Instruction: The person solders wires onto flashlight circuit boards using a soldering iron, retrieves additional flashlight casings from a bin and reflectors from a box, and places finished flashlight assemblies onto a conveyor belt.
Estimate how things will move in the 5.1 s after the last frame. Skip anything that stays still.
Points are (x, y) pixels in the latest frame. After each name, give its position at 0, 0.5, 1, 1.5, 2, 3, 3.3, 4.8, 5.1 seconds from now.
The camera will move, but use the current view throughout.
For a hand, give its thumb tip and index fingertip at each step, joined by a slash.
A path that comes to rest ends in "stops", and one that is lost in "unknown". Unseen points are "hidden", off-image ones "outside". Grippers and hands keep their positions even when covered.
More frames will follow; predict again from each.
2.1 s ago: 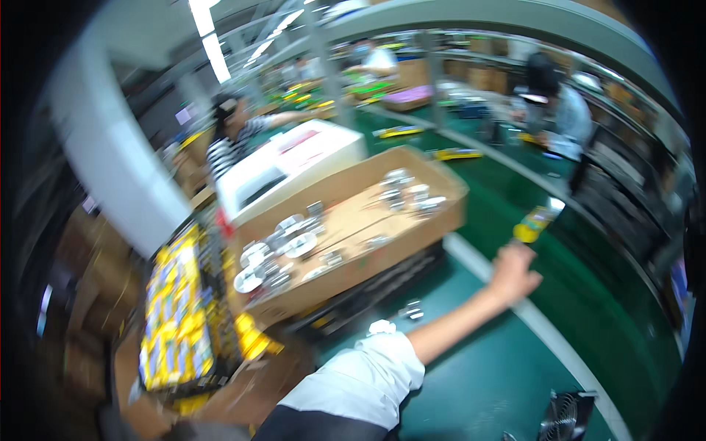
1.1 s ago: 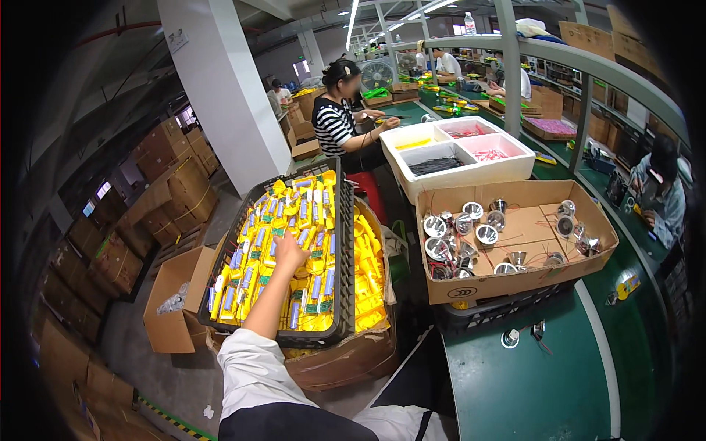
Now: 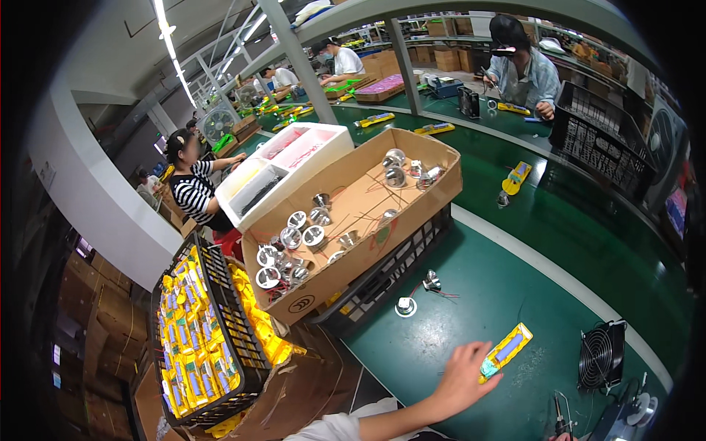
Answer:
soldering iron: (560, 419) (561, 425) outside outside outside outside outside outside outside
yellow flashlight casing: (505, 352) (495, 360) (495, 360) (496, 362) (491, 368) stops
silver reflector with wires: (431, 281) (438, 290) hidden hidden hidden (441, 407) (438, 411) (451, 402) (452, 404)
left hand: (489, 365)/(485, 340) (438, 296)/(440, 291) (447, 345)/(449, 340) (466, 407)/(467, 402) (469, 420)/(471, 416) (457, 410)/(455, 406) (455, 411)/(457, 409) (467, 407)/(461, 404) (467, 407)/(460, 405)
right hand: (560, 433)/(562, 435) (561, 434)/(560, 436) (560, 440)/outside (555, 437)/(555, 439) (554, 437)/(554, 440) outside outside (500, 440)/outside (499, 440)/outside

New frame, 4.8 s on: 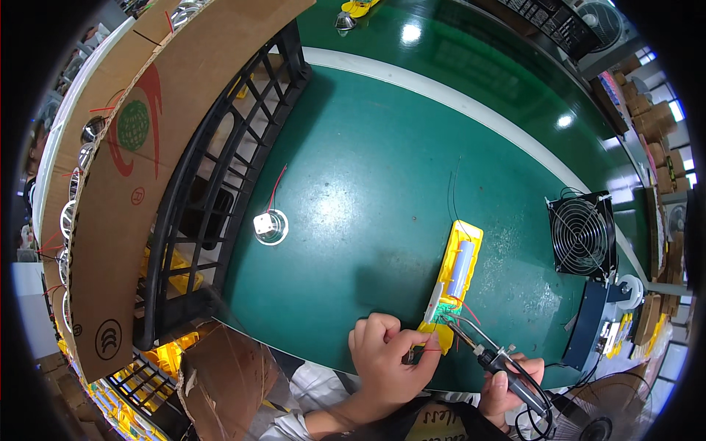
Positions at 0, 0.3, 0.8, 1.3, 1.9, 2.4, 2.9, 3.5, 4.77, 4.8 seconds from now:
soldering iron: (503, 372) (503, 373) (504, 372) (508, 377) (510, 380) (505, 378) (502, 375) (506, 374) (524, 294) (523, 290)
yellow flashlight casing: (453, 283) (453, 283) (453, 283) (453, 283) (453, 283) (453, 283) (453, 283) (453, 283) (437, 18) (435, 17)
left hand: (430, 339)/(421, 340) (431, 339)/(421, 342) (427, 339)/(423, 340) (426, 338)/(420, 338) (421, 359)/(428, 352) (426, 345)/(428, 345) unknown
right hand: (497, 373)/(512, 363) (496, 374)/(512, 363) (497, 373)/(512, 362) (500, 383)/(518, 371) (510, 393)/(519, 381) (503, 385)/(517, 374) (499, 382)/(515, 367) (502, 379)/(517, 366) (536, 333)/(539, 330) (540, 330)/(541, 328)

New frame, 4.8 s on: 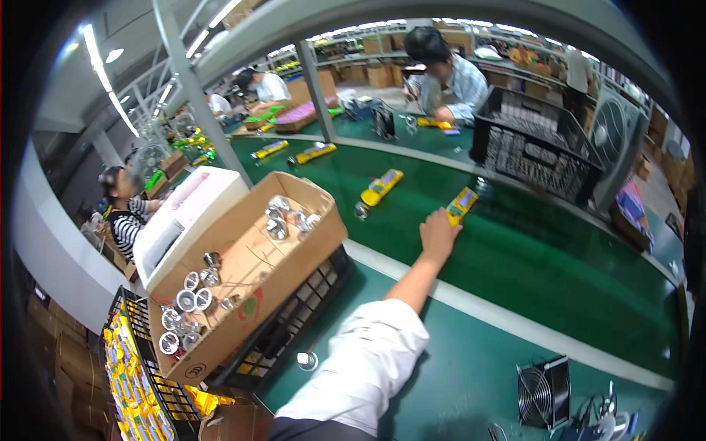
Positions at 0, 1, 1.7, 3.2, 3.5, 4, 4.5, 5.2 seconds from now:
soldering iron: (493, 434) hidden (474, 421) outside outside outside outside outside
yellow flashlight casing: (460, 205) (424, 219) stops
yellow flashlight casing: hidden (148, 419) (119, 393) (416, 431) (416, 431) (424, 428) (411, 425) (411, 425)
silver reflector with wires: (307, 361) (307, 361) (307, 361) (316, 350) (321, 375) (333, 419) (333, 419) (334, 425)
left hand: (459, 228)/(445, 215) (168, 423)/(154, 422) (136, 411)/(123, 403) (324, 349)/(321, 347) (335, 399)/(337, 398) outside outside/(396, 418) (353, 424)/(348, 422)
right hand: outside (472, 433)/(478, 431) (496, 439)/(499, 438) outside outside outside outside outside

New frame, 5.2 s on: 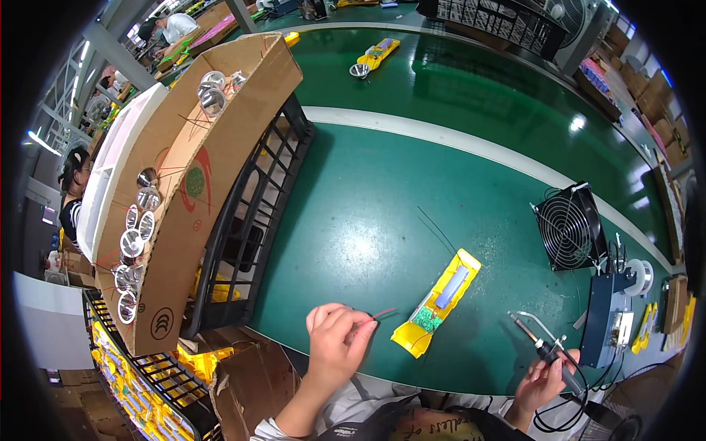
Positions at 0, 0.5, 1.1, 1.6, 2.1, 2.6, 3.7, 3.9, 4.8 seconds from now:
soldering iron: (552, 359) (497, 376) (492, 372) (494, 372) (499, 376) (507, 374) stops
silver reflector with wires: (351, 334) (385, 359) (388, 358) (388, 357) (386, 356) (390, 350) hidden hidden (376, 350)
left hand: (371, 324)/(365, 323) (405, 346)/(400, 345) (408, 345)/(403, 345) (407, 345)/(403, 345) (405, 345)/(400, 345) (407, 346)/(402, 335) (400, 332)/(399, 325) (404, 331)/(403, 326) (413, 348)/(412, 343)
right hand: (561, 357)/(558, 355) (493, 374)/(505, 365) (485, 370)/(499, 361) (486, 368)/(500, 361) (493, 375)/(506, 364) (505, 373)/(515, 367) (505, 369)/(514, 365) stops

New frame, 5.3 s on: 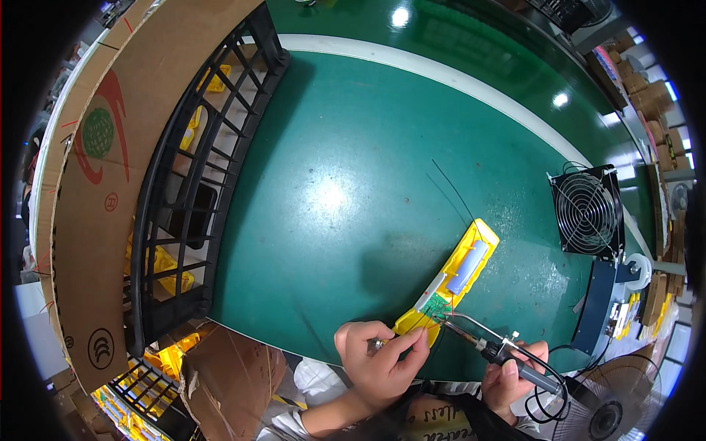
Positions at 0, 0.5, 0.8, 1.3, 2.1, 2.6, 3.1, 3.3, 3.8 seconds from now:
soldering iron: (512, 363) (512, 362) (513, 363) (516, 365) (541, 346) (532, 288) hidden hidden hidden
yellow flashlight casing: (451, 280) (451, 280) (451, 280) (451, 280) (456, 255) (408, 1) outside stops
silver reflector with wires: (375, 345) (374, 345) (375, 344) (377, 346) (420, 331) (402, 133) outside stops
left hand: (413, 337)/(416, 333) (413, 337)/(416, 334) (414, 337)/(417, 334) (409, 334)/(411, 332) (421, 320)/(404, 279) (411, 25)/(384, 8) (422, 193)/(414, 144) (215, 405)/(209, 404) (168, 412)/(164, 424)
right hand: (510, 362)/(520, 348) (510, 363)/(520, 350) (511, 363)/(519, 353) (515, 366)/(521, 354) (548, 348)/(546, 338) (555, 315)/(544, 315) (542, 281)/(543, 279) (515, 274)/(516, 269) (513, 247)/(508, 244)

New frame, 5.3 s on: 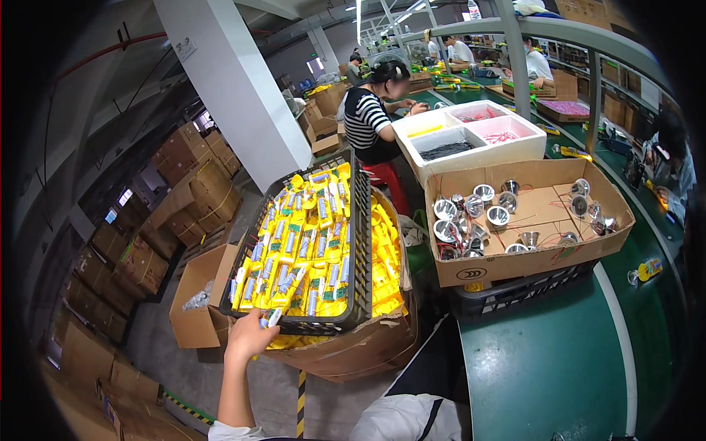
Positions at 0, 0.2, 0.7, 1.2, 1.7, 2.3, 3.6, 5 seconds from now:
yellow flashlight casing: (268, 323) (261, 329) (253, 347) (256, 363) (384, 369) (559, 405) (546, 414) (546, 414)
yellow flashlight casing: (289, 286) (285, 291) (280, 299) (285, 297) (310, 294) hidden hidden hidden
bunch of silver reflectors: (490, 205) (490, 205) (490, 205) (490, 205) (490, 205) (490, 205) (507, 224) (551, 336)
left hand: (279, 330)/(261, 321) (271, 338)/(256, 330) (264, 350)/(252, 332) (279, 327)/(260, 310) (391, 399)/(417, 374) (520, 421)/(524, 436) (499, 243)/(510, 213) (522, 351)/(562, 324)
right hand: outside outside outside (563, 410)/(551, 415) outside outside outside outside

